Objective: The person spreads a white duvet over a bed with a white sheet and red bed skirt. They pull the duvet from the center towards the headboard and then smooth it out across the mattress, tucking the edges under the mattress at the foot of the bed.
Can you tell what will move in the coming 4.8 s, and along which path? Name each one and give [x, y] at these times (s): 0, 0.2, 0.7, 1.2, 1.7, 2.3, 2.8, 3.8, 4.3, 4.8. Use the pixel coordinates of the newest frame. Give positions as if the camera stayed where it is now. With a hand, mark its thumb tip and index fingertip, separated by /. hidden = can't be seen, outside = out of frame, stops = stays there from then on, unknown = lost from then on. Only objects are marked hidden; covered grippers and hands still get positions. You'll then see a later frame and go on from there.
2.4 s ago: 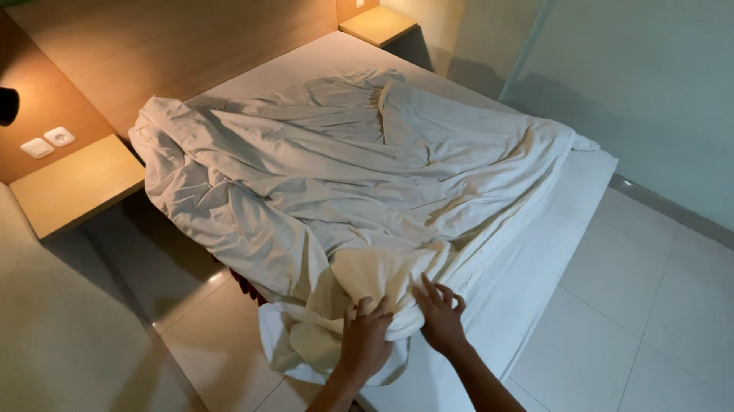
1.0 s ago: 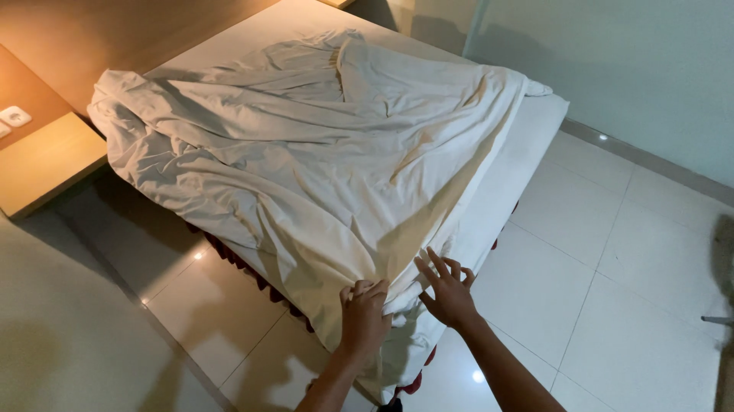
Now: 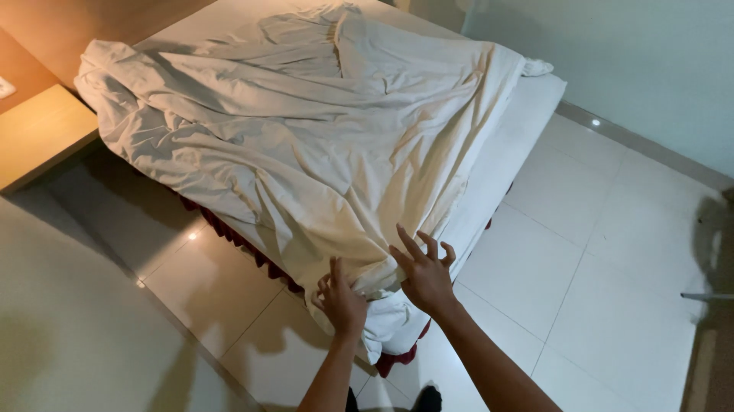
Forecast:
white duvet with cover: [321, 137] [323, 144] [353, 130] [377, 135] [381, 131] [372, 132] [362, 144] [359, 149] [364, 149] [364, 154]
left hand: [352, 289]/[342, 258] [350, 310]/[325, 281] [346, 340]/[327, 310] [385, 325]/[374, 290] [377, 318]/[337, 305] [369, 360]/[353, 323] [377, 381]/[371, 350] [386, 358]/[371, 337] [396, 375]/[392, 352] [415, 369]/[373, 338]
right hand: [414, 278]/[392, 249] [412, 278]/[393, 255] [443, 264]/[425, 247] [423, 299]/[386, 278] [426, 300]/[389, 279] [422, 292]/[400, 283] [403, 335]/[375, 320] [411, 354]/[382, 330] [414, 333]/[388, 312] [408, 358]/[380, 327]

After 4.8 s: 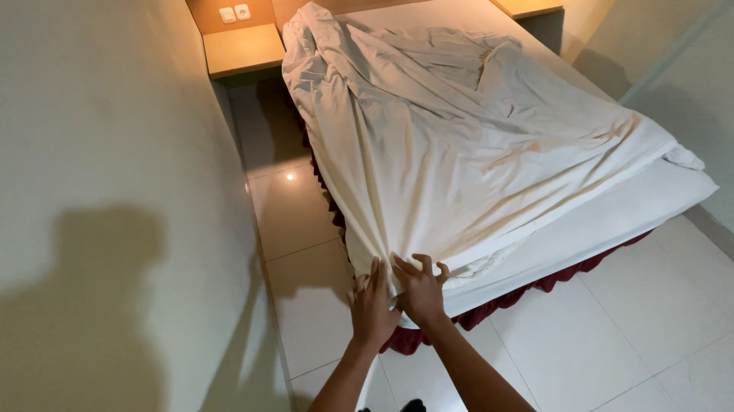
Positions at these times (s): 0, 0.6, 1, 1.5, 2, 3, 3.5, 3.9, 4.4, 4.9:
white duvet with cover: [438, 126] [434, 123] [441, 125] [427, 123] [425, 125] [408, 112] stops
left hand: [402, 303]/[382, 262] [375, 299]/[384, 266] [379, 311]/[385, 289] [391, 309]/[392, 295] [415, 299]/[418, 275] [545, 296]/[538, 259] [623, 263]/[618, 227] [687, 229]/[682, 194] [703, 185]/[696, 157] [733, 161]/[722, 134]
right hand: [402, 298]/[392, 264] [439, 288]/[426, 265] [450, 284]/[441, 262] [453, 293]/[442, 272] [435, 297]/[428, 281] [680, 318]/[688, 292] outside outside outside outside

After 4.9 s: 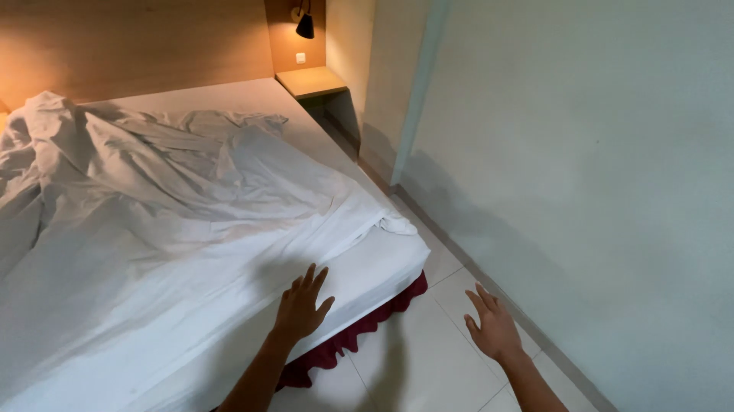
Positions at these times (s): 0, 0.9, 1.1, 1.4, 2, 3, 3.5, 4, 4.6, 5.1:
white duvet with cover: [149, 208] [149, 208] [149, 208] [149, 208] [149, 208] [149, 208] [149, 208] [149, 208] [149, 208] [260, 203]
left hand: [331, 302]/[323, 269] [333, 244]/[320, 223] [329, 239]/[315, 220] [323, 236]/[307, 221] [347, 237]/[328, 233] [353, 233]/[338, 224] [358, 243]/[340, 236] [360, 243]/[342, 236] [356, 239]/[339, 229] [337, 228]/[327, 218]
right hand: [467, 316]/[470, 291] [434, 227]/[428, 211] [425, 215]/[419, 200] [410, 205]/[403, 190] [388, 204]/[377, 194] [362, 234]/[359, 215] [364, 236]/[362, 217] [367, 235]/[365, 217] [363, 232]/[361, 213] [352, 221]/[353, 200]

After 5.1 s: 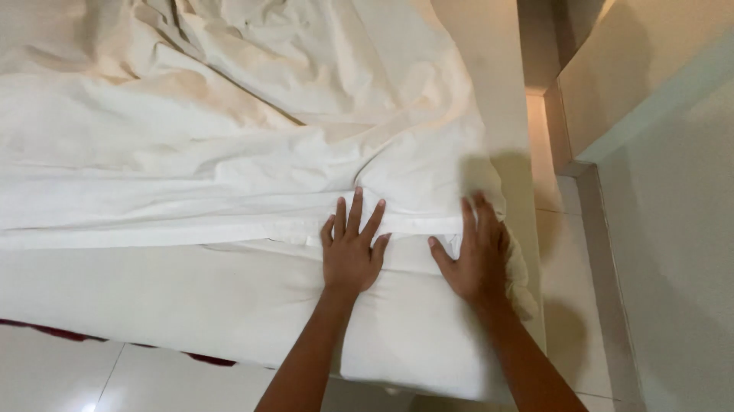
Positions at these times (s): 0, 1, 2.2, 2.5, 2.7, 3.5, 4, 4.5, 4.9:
white duvet with cover: [229, 86] [157, 73] [122, 80] [112, 73] [119, 64] [108, 82] [113, 75] [112, 75] [106, 81]
left hand: [388, 234]/[382, 201] [384, 256]/[395, 230] [330, 266]/[363, 250] [301, 272]/[325, 256] [257, 277]/[264, 249] [402, 321]/[404, 281] [407, 356]/[401, 304] [407, 354]/[409, 320] [400, 353]/[412, 321]
right hand: [432, 241]/[466, 198] [436, 283]/[473, 239] [426, 306]/[434, 265] [429, 310]/[438, 265] [428, 309]/[434, 264] [423, 262]/[437, 224] [425, 226]/[423, 202] [456, 314]/[462, 279] [453, 323]/[459, 292]

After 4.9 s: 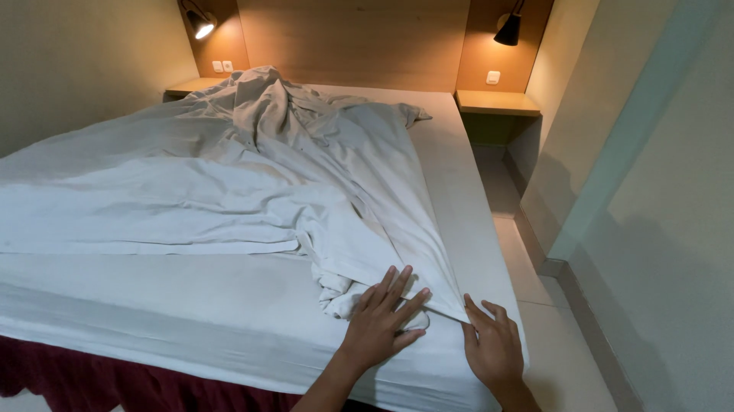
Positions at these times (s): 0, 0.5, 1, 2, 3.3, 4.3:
left hand: [422, 333]/[428, 292] [421, 327]/[419, 287] [407, 312]/[410, 269] [313, 311]/[314, 270] [317, 311]/[321, 274] [326, 263]/[330, 231]
right hand: [465, 325]/[465, 299] [435, 311]/[447, 257] [447, 311]/[435, 268] [407, 361]/[419, 296] [394, 303]/[400, 270] [378, 265]/[375, 212]

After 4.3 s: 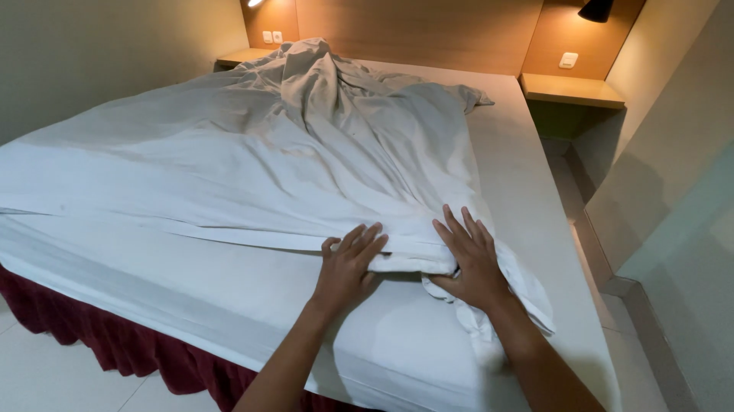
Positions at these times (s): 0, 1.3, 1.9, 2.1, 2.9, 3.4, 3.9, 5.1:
white duvet with cover: [287, 140] [283, 134] [294, 133] [293, 133] [283, 139] [278, 149] [284, 150] [278, 152]
left hand: [374, 272]/[381, 238] [422, 248]/[427, 232] [421, 242]/[424, 225] [422, 245]/[422, 238] [411, 292]/[419, 288] [400, 327]/[391, 296] [358, 286]/[360, 254] [332, 315]/[341, 281]
right hand: [431, 281]/[435, 222] [431, 243]/[430, 206] [440, 232]/[436, 199] [442, 230]/[437, 197] [447, 240]/[440, 208] [420, 294]/[421, 242] [431, 282]/[435, 238] [404, 334]/[381, 276]

